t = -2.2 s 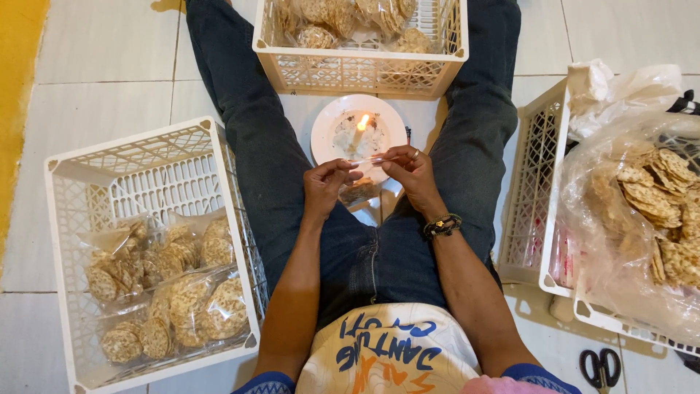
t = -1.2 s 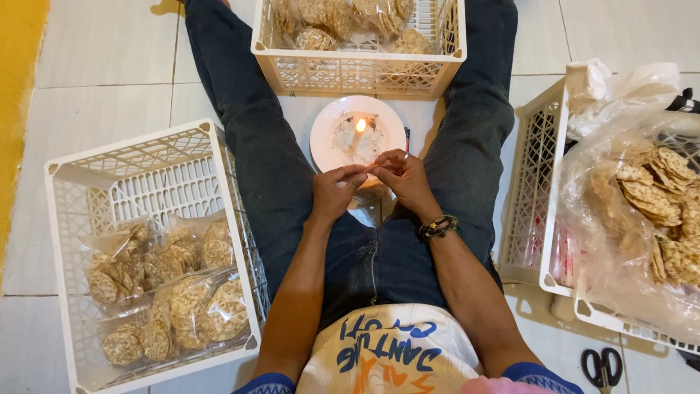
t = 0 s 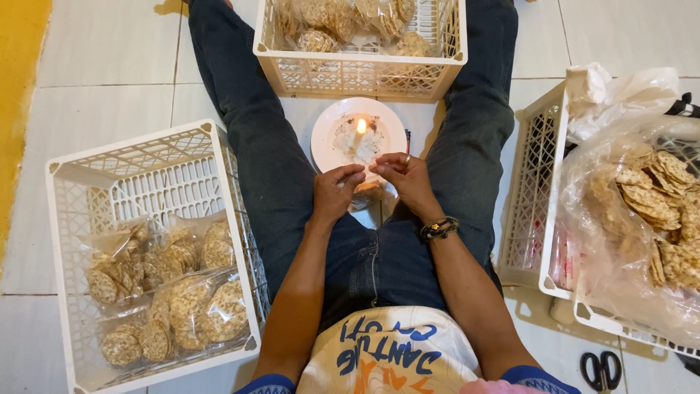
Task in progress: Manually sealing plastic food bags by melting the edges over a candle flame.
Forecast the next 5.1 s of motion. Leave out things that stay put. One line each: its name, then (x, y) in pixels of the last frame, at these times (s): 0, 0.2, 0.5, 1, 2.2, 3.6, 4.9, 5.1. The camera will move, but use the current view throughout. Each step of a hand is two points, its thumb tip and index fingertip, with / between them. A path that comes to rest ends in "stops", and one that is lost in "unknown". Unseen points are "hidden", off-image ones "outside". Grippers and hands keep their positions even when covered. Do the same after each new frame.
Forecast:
right hand: (374, 168)/(376, 156) (379, 165)/(378, 155) (370, 177)/(373, 166) (371, 174)/(373, 166) (371, 170)/(373, 163) (370, 180)/(371, 171) stops

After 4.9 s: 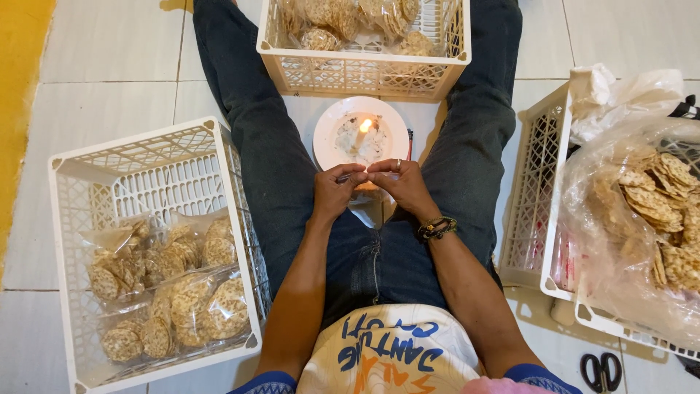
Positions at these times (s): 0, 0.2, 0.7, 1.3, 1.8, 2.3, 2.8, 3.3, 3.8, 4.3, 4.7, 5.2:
left hand: (369, 174)/(363, 169) (370, 176)/(363, 166) (363, 174)/(357, 166) (359, 174)/(358, 167) (357, 169)/(358, 164) (354, 170)/(356, 164) (349, 168)/(353, 166) (354, 169)/(357, 168) (355, 171)/(359, 169) (349, 165)/(354, 161) (348, 165)/(353, 163) (359, 165)/(350, 161)
right hand: (366, 178)/(368, 168) (370, 175)/(372, 167) (372, 174)/(376, 164) (374, 172)/(377, 163) (375, 171)/(375, 163) (381, 164)/(380, 153) (387, 161)/(386, 158) (376, 167)/(384, 160) (374, 170)/(375, 162) (382, 162)/(383, 154) (385, 159)/(384, 153) (379, 161)/(376, 158)

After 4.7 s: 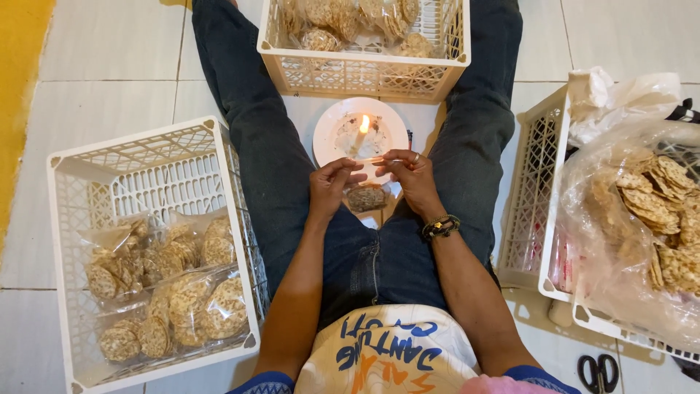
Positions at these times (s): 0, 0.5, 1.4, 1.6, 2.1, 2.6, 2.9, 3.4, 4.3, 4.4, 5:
left hand: (349, 165)/(354, 163) (359, 166)/(350, 162) (364, 168)/(364, 161) (363, 169)/(363, 160) (361, 170)/(360, 162) (360, 166)/(359, 161) (361, 167)/(362, 160) (359, 164)/(361, 160) (356, 173)/(363, 168) stops
right hand: (386, 160)/(385, 154) (380, 162)/(377, 159) (377, 166)/(376, 155) (372, 169)/(376, 149) (377, 166)/(375, 155) (384, 161)/(380, 153) (381, 159)/(379, 151) (386, 157)/(385, 153) (376, 164)/(380, 157) stops

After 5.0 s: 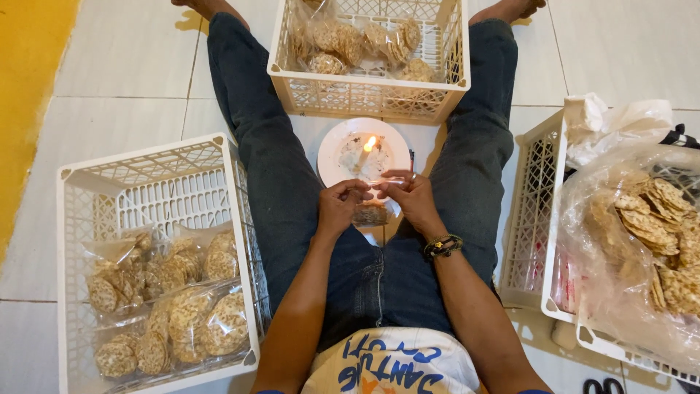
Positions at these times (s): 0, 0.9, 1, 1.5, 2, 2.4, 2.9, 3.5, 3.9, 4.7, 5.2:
small clear plastic bag of crackers: (370, 209) (366, 200) (365, 201) (361, 199) (365, 196) (368, 195) (370, 198) (378, 197) (376, 204) (372, 201) (370, 206)
left hand: (360, 190)/(367, 186) (354, 177)/(357, 161) (356, 177)/(362, 169) (355, 172)/(359, 164) (364, 174)/(363, 167) (373, 172)/(368, 163) (373, 169)/(375, 165) (381, 167)/(386, 165) (378, 170)/(382, 172) (373, 173)/(377, 175) (371, 182)/(374, 182)
right hand: (380, 186)/(381, 173) (382, 184)/(386, 173) (381, 183)/(386, 171) (377, 176)/(383, 165) (397, 169)/(399, 156) (382, 170)/(388, 158) (402, 168)/(405, 159) (388, 180)/(395, 168) (412, 175)/(416, 171) (392, 181)/(395, 175) (381, 186)/(385, 181)

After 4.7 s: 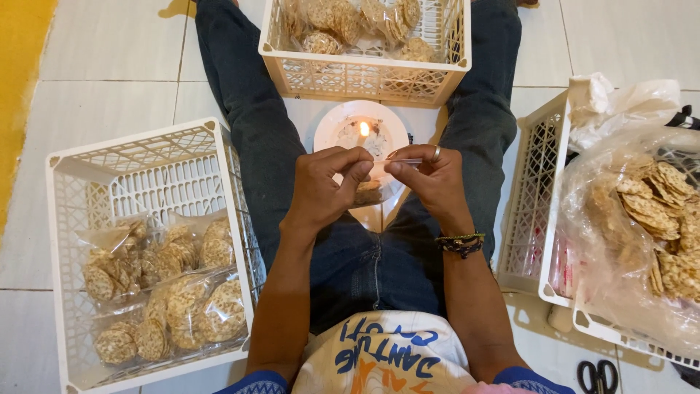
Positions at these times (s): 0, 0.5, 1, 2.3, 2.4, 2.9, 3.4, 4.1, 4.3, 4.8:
left hand: (370, 159)/(374, 160) (368, 168)/(372, 169) (365, 164)/(370, 162) (371, 169)/(368, 161) (369, 172)/(366, 163) (363, 171)/(360, 166) (361, 173)/(361, 172) (355, 176)/(360, 173) (352, 177)/(362, 174) (358, 173)/(364, 165)
right hand: (390, 167)/(393, 161) (379, 172)/(383, 167) (398, 162)/(401, 159) (382, 171)/(384, 164) (382, 172)/(383, 163) (397, 168)/(400, 163) (394, 170)/(401, 155) (408, 162)/(407, 162) (411, 162)/(411, 160) (401, 166)/(407, 156)

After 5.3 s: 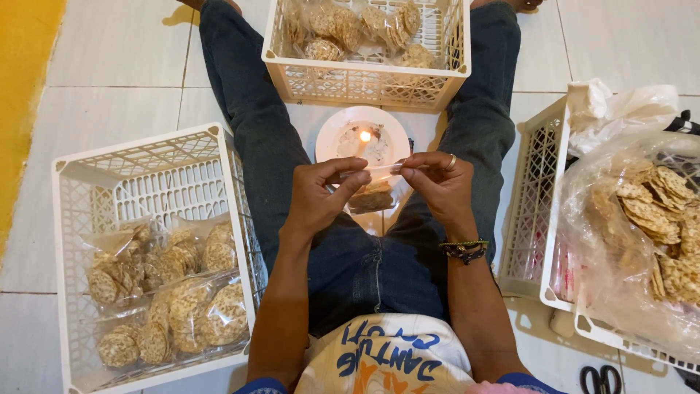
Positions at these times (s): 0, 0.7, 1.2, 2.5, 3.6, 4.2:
left hand: (363, 177)/(363, 162) (383, 187)/(380, 170) (375, 179)/(374, 173) (376, 175)/(374, 168) (351, 173)/(345, 171) (373, 176)/(369, 172)
right hand: (402, 170)/(408, 162) (385, 182)/(393, 173) (390, 181)/(394, 174) (411, 175)/(415, 171) (393, 172)/(396, 173) (385, 176)/(386, 174)

